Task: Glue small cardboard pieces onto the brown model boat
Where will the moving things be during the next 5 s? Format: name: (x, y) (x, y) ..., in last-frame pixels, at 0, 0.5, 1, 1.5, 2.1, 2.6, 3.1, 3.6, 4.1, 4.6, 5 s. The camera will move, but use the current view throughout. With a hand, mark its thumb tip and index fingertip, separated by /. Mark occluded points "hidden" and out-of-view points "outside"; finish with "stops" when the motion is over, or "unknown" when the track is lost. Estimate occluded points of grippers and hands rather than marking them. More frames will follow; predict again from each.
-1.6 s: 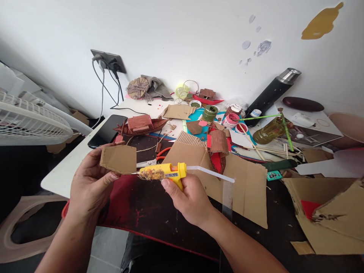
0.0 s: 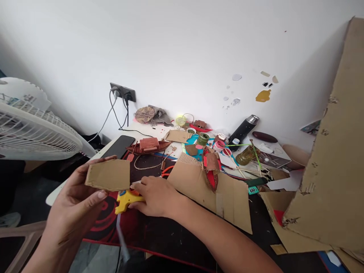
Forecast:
yellow hot glue gun: (126, 199) (137, 200) stops
small cardboard piece: (109, 174) (158, 175) (200, 184) (222, 171) (215, 169) (213, 169) (211, 170) (210, 170) (213, 171) stops
brown model boat with red interior: (211, 165) (211, 165) (211, 165) (211, 165) (211, 165) (213, 176) (212, 177) (211, 177) (214, 176) (213, 174) (216, 169)
left hand: (111, 186)/(101, 162) (153, 178)/(153, 163) (191, 182)/(194, 181) (216, 158)/(213, 157) (217, 162)/(216, 166) (219, 162)/(217, 165) (218, 163)/(216, 167) (218, 163)/(215, 167) (222, 170)/(218, 169) (218, 169)/(217, 166) (220, 170)/(220, 166)
right hand: (127, 204)/(131, 190) (174, 186)/(173, 180) (205, 185)/(201, 182) (231, 173)/(226, 171) (223, 171)/(219, 170) (219, 169)/(216, 169) (217, 168)/(215, 170) (216, 169)/(213, 169) (216, 169)/(213, 169) (219, 171)/(217, 165) (219, 173)/(217, 168)

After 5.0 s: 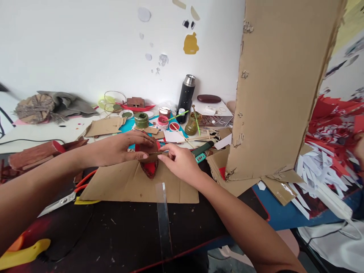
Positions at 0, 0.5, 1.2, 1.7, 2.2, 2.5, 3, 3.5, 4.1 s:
brown model boat with red interior: (150, 155) (149, 151) (149, 147) stops
left hand: (150, 156)/(157, 150) (144, 159)/(153, 142) (148, 151)/(153, 147) stops

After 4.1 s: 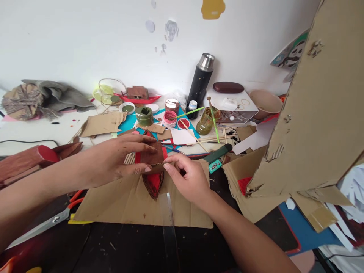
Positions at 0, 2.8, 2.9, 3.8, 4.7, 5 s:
small cardboard piece: (156, 167) hidden (157, 191) (153, 194) (155, 194) (155, 192)
brown model boat with red interior: (152, 159) hidden hidden (151, 181) stops
right hand: (164, 165)/(162, 164) (170, 174)/(166, 177) (167, 179)/(164, 181) (157, 191)/(161, 191) (164, 182)/(165, 185) (170, 179)/(169, 185)

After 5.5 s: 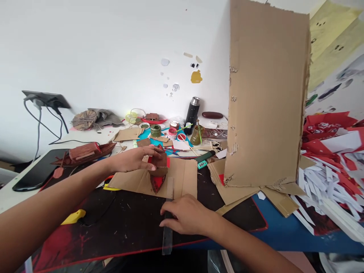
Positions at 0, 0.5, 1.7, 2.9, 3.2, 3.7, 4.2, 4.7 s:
metal ruler: (169, 212) (175, 204) (175, 207) stops
right hand: (158, 228)/(160, 216) (170, 194)/(171, 194) (164, 166)/(165, 168) (164, 166)/(168, 169) stops

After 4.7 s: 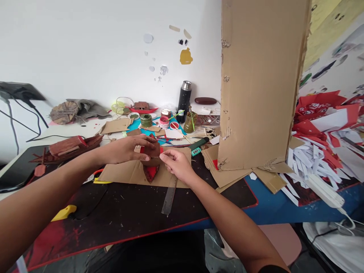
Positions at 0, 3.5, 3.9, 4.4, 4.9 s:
right hand: (156, 154)/(162, 158) (160, 151)/(160, 159) (159, 154)/(159, 163) (159, 161)/(159, 164) (159, 163)/(160, 164)

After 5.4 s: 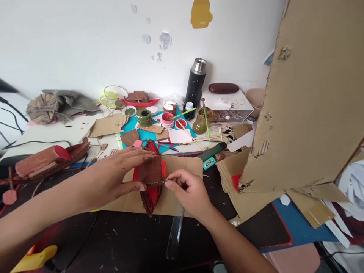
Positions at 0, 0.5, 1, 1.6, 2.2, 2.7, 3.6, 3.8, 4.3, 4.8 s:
small cardboard piece: (154, 184) (152, 184) (152, 184) (147, 186) (143, 193) (135, 184) (123, 176) stops
brown model boat with red interior: (151, 174) (151, 174) (151, 173) (148, 173) (147, 179) (146, 171) (143, 172) (140, 169) (135, 167) (135, 167)
left hand: (147, 181)/(155, 157) (144, 177)/(153, 156) (143, 187)/(153, 156) (135, 194)/(143, 155) (139, 196)/(145, 163) (144, 178)/(147, 152) (137, 188)/(133, 148) (131, 180)/(130, 145) (123, 179)/(118, 139) unknown
right hand: (163, 181)/(164, 183) (162, 182)/(163, 184) (164, 182)/(165, 184) (161, 187)/(162, 186) (155, 191)/(156, 191) (138, 193)/(139, 190) (162, 188)/(157, 190) (164, 186)/(160, 188) (164, 185)/(161, 187) (159, 189)/(158, 190)

